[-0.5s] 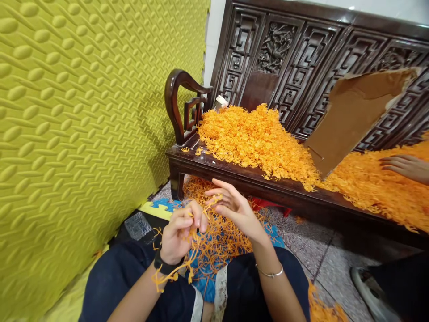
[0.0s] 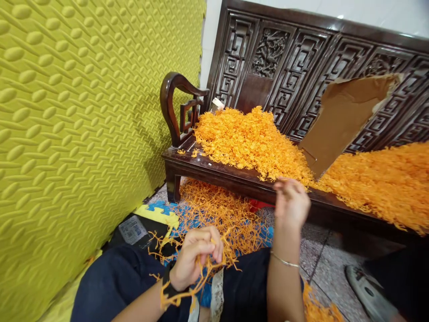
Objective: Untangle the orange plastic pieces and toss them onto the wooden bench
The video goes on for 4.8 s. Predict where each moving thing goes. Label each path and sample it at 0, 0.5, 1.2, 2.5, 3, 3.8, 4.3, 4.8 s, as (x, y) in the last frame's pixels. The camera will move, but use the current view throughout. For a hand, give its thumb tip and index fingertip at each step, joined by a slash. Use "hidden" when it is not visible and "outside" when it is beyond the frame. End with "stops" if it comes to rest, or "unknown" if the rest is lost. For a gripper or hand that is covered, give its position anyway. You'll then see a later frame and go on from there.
bare orange plastic branch: (200, 273) (193, 252) (200, 216) (209, 211) (212, 207) (186, 192) (220, 190) (224, 188)
left hand: (217, 244)/(200, 264) (199, 221)/(193, 246) (175, 210)/(198, 184) (205, 217)/(212, 218) (201, 222)/(206, 224) (177, 190)/(185, 187) (181, 190)/(184, 182) (214, 218)/(219, 208)
right hand: (289, 182)/(288, 186) (265, 183)/(284, 162) (190, 225)/(191, 213) (207, 218)/(206, 216) (264, 193)/(268, 198) (207, 200)/(201, 199) (230, 188)/(231, 190) (236, 184)/(239, 185)

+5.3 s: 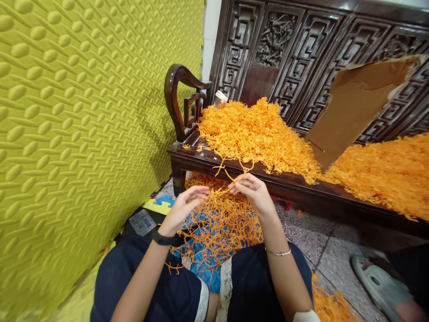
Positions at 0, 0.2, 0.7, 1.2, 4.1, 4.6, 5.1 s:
left hand: (206, 198)/(209, 190) (198, 192)/(200, 179) (205, 201)/(204, 205) (199, 217)/(195, 222) (202, 214)/(197, 217) outside outside
right hand: (236, 185)/(236, 182) (229, 197)/(229, 193) (283, 203)/(282, 190) outside/(341, 311) unknown

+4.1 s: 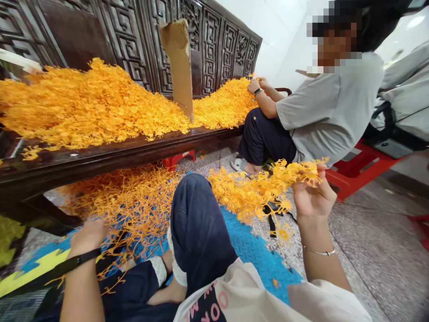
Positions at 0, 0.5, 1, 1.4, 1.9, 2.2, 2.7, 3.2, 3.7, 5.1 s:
tangled clump of orange plastic pieces: (251, 192) (239, 205) (235, 198) (239, 195) (242, 187) (241, 187) (240, 194) (225, 194) (247, 196) (237, 202)
orange plastic branch with spiky pieces: hidden hidden hidden (268, 181) (289, 190) (290, 198) (289, 207) (282, 211) (309, 174) (201, 178)
left hand: (111, 223)/(106, 231) (241, 203)/(236, 188) (231, 188)/(229, 191) (219, 179)/(217, 184) (198, 170)/(197, 174) (188, 167)/(188, 172) (172, 163)/(169, 168) (171, 152)/(169, 155) (247, 204)/(242, 191) (202, 171)/(203, 176)
right hand: (316, 173)/(305, 167) (247, 190)/(240, 179) (234, 196)/(236, 184) (264, 182)/(263, 179) (296, 182)/(294, 182) (297, 187)/(296, 187) (296, 197)/(296, 199) (293, 203)/(293, 205) (312, 177)/(321, 166) (258, 203)/(258, 206)

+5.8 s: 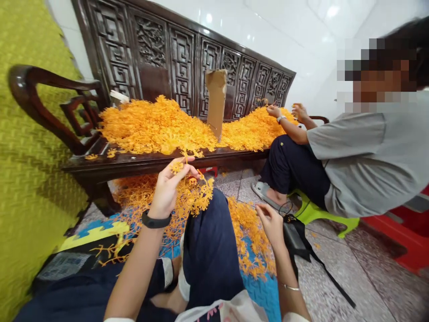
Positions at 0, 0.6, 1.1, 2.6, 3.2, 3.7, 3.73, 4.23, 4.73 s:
orange plastic branch with spiky pieces: (193, 186) (148, 210) (132, 210) (151, 205) (103, 224) (123, 194) (123, 194) (142, 197) (132, 200)
small orange spiky plastic piece: hidden hidden hidden (194, 159) (183, 106) hidden hidden hidden hidden
small orange spiky plastic piece: hidden hidden hidden hidden hidden (147, 182) (147, 182) (164, 165) hidden
left hand: (191, 166)/(194, 160) (159, 214)/(156, 223) (150, 214)/(148, 221) (159, 210)/(165, 213) (113, 211)/(117, 218) (134, 195)/(137, 201) (134, 195)/(137, 201) (146, 201)/(150, 204) (139, 197)/(141, 202)
right hand: (258, 209)/(256, 209) (171, 207)/(167, 165) (164, 204)/(155, 190) (191, 159)/(192, 159) (190, 106)/(194, 108) (141, 185)/(126, 166) (141, 187)/(128, 169) (176, 157)/(176, 156) (178, 147)/(183, 139)

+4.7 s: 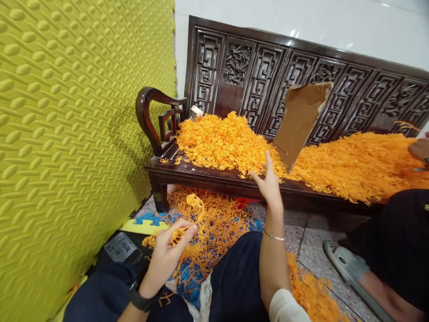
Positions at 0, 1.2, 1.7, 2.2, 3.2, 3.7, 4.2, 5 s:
orange plastic branch with spiky pieces: (186, 228) (195, 231) (201, 223) (209, 224) (234, 247) (237, 256) (213, 240) (184, 220)
small orange spiky plastic piece: hidden hidden (229, 195) (234, 188) (273, 206) (275, 211) (267, 136) hidden
left hand: (195, 228)/(194, 234) (198, 233)/(198, 235) (200, 228)/(201, 233) (211, 230)/(211, 238) (234, 253)/(232, 277) unknown
right hand: (246, 172)/(252, 161) (230, 229)/(220, 216) (227, 192)/(227, 191) (235, 184)/(235, 182) (275, 199)/(276, 199) (284, 199)/(288, 201) (256, 144)/(268, 132) (195, 202)/(191, 190)

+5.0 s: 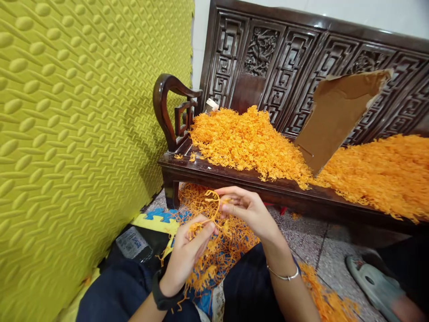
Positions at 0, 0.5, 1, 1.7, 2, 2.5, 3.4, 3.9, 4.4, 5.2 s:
orange plastic branch with spiky pieces: (208, 228) (231, 232) (214, 229) (201, 220) (220, 224) (183, 220) (180, 215) (182, 219) stops
small orange spiky plastic piece: hidden hidden hidden (216, 211) (244, 202) hidden hidden hidden hidden hidden
left hand: (212, 221)/(214, 235) (235, 237)/(231, 254) (218, 225)/(222, 237) (203, 213)/(207, 221) (227, 227)/(226, 239) (186, 216)/(192, 225) (187, 216)/(190, 223) (189, 220)/(192, 228) (192, 221)/(196, 229) (189, 223)/(193, 232)
right hand: (221, 208)/(215, 193) (256, 193)/(255, 194) (386, 176)/(393, 162) (217, 213)/(212, 205) (249, 191)/(248, 193) unknown

